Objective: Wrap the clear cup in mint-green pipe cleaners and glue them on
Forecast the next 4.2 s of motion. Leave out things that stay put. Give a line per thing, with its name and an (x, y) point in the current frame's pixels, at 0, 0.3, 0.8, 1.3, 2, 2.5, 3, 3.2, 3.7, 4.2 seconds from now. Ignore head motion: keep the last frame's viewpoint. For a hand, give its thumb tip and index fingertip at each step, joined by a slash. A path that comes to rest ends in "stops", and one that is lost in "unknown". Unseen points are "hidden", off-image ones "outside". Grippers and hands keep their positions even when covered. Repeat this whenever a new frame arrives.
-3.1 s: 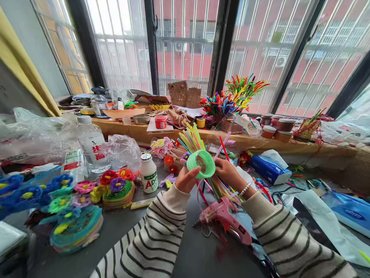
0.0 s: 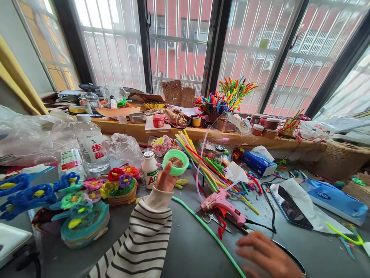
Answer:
cup wrapped in mint-green pipe cleaners: (175, 162) (173, 162) (170, 161) (167, 160) (178, 168) (186, 174) (187, 176) (187, 175) (188, 175) (195, 182)
mint-green pipe cleaner: (211, 232) (211, 232) (211, 232) (208, 231) (215, 167) (195, 175) (195, 178) (195, 180) (199, 179) (205, 184)
left hand: (168, 162)/(173, 158) (167, 162)/(172, 159) (164, 161)/(171, 157) (158, 160)/(168, 154) (174, 166)/(176, 162) (184, 173)/(186, 167) (186, 175)/(187, 168) (188, 174)/(188, 169) (182, 171)/(190, 169) (185, 174)/(201, 176)
right hand: (243, 249)/(233, 239) (200, 166)/(204, 160) (200, 172)/(202, 169) (167, 205)/(171, 200) (229, 172)/(225, 169) (205, 180)/(201, 178) (203, 183)/(199, 183) (203, 183)/(199, 184) (206, 183)/(205, 184) (208, 184)/(210, 187)

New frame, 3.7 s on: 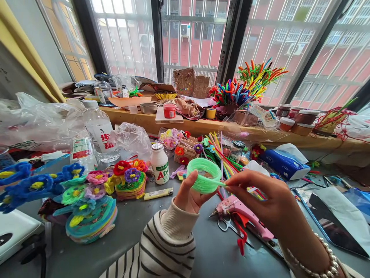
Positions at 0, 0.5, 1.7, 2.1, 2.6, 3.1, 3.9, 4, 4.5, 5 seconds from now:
cup wrapped in mint-green pipe cleaners: (204, 175) (214, 185) (219, 204) (219, 200) (218, 195) (221, 209) (218, 191) stops
mint-green pipe cleaner: (223, 185) (230, 191) (241, 212) (239, 205) (236, 197) (241, 222) (247, 190) (246, 185) (242, 150) (227, 153)
left hand: (197, 170)/(207, 168) (202, 174)/(220, 177) (199, 181)/(235, 203) (201, 179)/(235, 200) (202, 176)/(231, 191) (207, 183)/(238, 213) (213, 201)/(218, 179) (213, 202)/(216, 177) (208, 193)/(220, 178) (207, 190)/(222, 179)
right hand: (229, 189)/(228, 190) (233, 191)/(235, 195) (240, 207)/(246, 201) (245, 206)/(237, 205) (240, 203)/(226, 193) (243, 222)/(243, 224) (248, 186)/(242, 187) (248, 184)/(240, 184) (240, 180)/(244, 166) (235, 179)/(229, 166)

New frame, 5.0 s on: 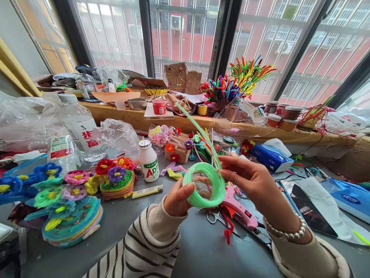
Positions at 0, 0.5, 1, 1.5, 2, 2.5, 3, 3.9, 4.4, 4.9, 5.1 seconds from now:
cup wrapped in mint-green pipe cleaners: (203, 185) (204, 186) (206, 188) (207, 190) (207, 192) (207, 192) (206, 194) (205, 203) (200, 185) (182, 167) (185, 169)
mint-green pipe cleaner: (212, 148) (192, 153) (189, 154) (179, 162) (176, 178) (170, 188) (177, 172) (170, 186) (217, 158) (224, 168) (225, 165)
left hand: (192, 185)/(209, 175) (197, 185)/(209, 175) (201, 188)/(209, 177) (211, 196)/(206, 176) (213, 198)/(208, 180) (212, 197)/(209, 182) (209, 196)/(209, 184) (198, 196)/(213, 200) (193, 179)/(208, 177) (176, 162)/(185, 160) (177, 162)/(190, 160)
right hand: (221, 174)/(216, 161) (220, 174)/(210, 168) (217, 177)/(211, 171) (215, 175)/(211, 172) (214, 175)/(209, 174) (215, 175)/(206, 174) (213, 177)/(204, 175) (207, 182)/(204, 181) (221, 167)/(223, 164) (225, 164)/(227, 157) (224, 163)/(227, 158)

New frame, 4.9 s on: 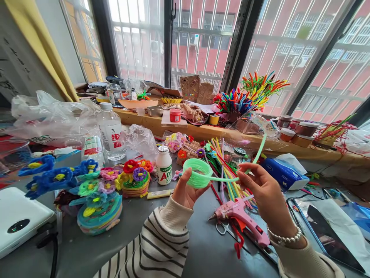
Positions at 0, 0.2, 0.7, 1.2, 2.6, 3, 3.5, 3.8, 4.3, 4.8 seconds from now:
cup wrapped in mint-green pipe cleaners: (197, 173) (200, 175) (207, 181) (209, 181) (201, 175) (198, 172) (199, 173) (202, 175) stops
pink hot glue gun: (238, 212) (238, 212) (238, 212) (238, 212) (238, 212) (239, 211) (251, 196) (275, 166) (258, 166) (255, 167)
left hand: (192, 167)/(199, 166) (194, 168)/(204, 167) (196, 171)/(212, 171) (198, 171)/(213, 172) (198, 169)/(203, 169) (189, 165)/(197, 164) (193, 167)/(200, 166) (196, 169)/(203, 166) stops
right hand: (239, 174)/(240, 168) (238, 173)/(240, 169) (238, 173)/(241, 169) (239, 172)/(242, 168) (253, 179)/(254, 169) (236, 221)/(243, 217) (250, 206)/(256, 198) (260, 178)/(276, 179) (251, 177)/(266, 187) (250, 179)/(267, 192)

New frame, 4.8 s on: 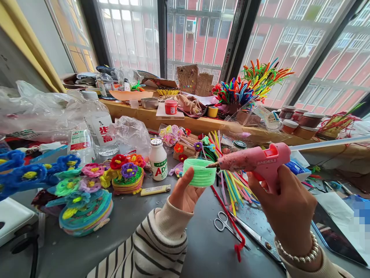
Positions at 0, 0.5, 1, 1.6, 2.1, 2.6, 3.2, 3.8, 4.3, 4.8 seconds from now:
pink hot glue gun: (260, 161) (260, 160) (262, 160) (264, 160) (267, 160) (265, 159) (272, 157) (271, 158) (273, 158) (275, 158)
left hand: (193, 166)/(202, 162) (193, 166)/(201, 161) (192, 166)/(201, 162) (191, 165)/(200, 161) (190, 165)/(201, 161) (189, 166)/(199, 161) (187, 166)/(199, 161) (187, 166)/(200, 161) (186, 166)/(199, 159) (184, 165)/(200, 159)
right hand: (252, 174)/(271, 188) (252, 174)/(270, 189) (252, 173)/(273, 189) (255, 174)/(275, 190) (257, 173)/(274, 187) (257, 173)/(278, 192) (259, 173)/(281, 192) stops

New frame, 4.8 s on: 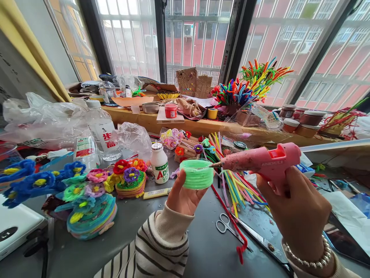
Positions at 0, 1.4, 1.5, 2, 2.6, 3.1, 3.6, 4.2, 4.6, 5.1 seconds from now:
cup wrapped in mint-green pipe cleaners: (197, 174) (195, 174) (196, 174) (195, 174) (195, 174) (195, 174) (195, 175) (175, 164) (170, 162) (178, 164)
pink hot glue gun: (267, 161) (266, 160) (266, 160) (266, 159) (267, 159) (268, 160) (268, 160) (263, 167) (266, 207) (259, 220)
left hand: (184, 168)/(199, 162) (182, 168)/(199, 163) (182, 168)/(198, 163) (181, 169)/(199, 164) (179, 169)/(200, 164) (179, 169)/(201, 165) (179, 170)/(201, 164) (156, 160)/(182, 151) (151, 159)/(177, 149) (163, 159)/(182, 152)
right hand: (259, 175)/(281, 195) (263, 173)/(277, 187) (262, 174)/(276, 187) (264, 174)/(275, 185) (264, 173)/(279, 189) (265, 173)/(279, 186) (266, 174)/(276, 185) (256, 180)/(271, 187) (264, 218)/(274, 216) (256, 207)/(265, 202)

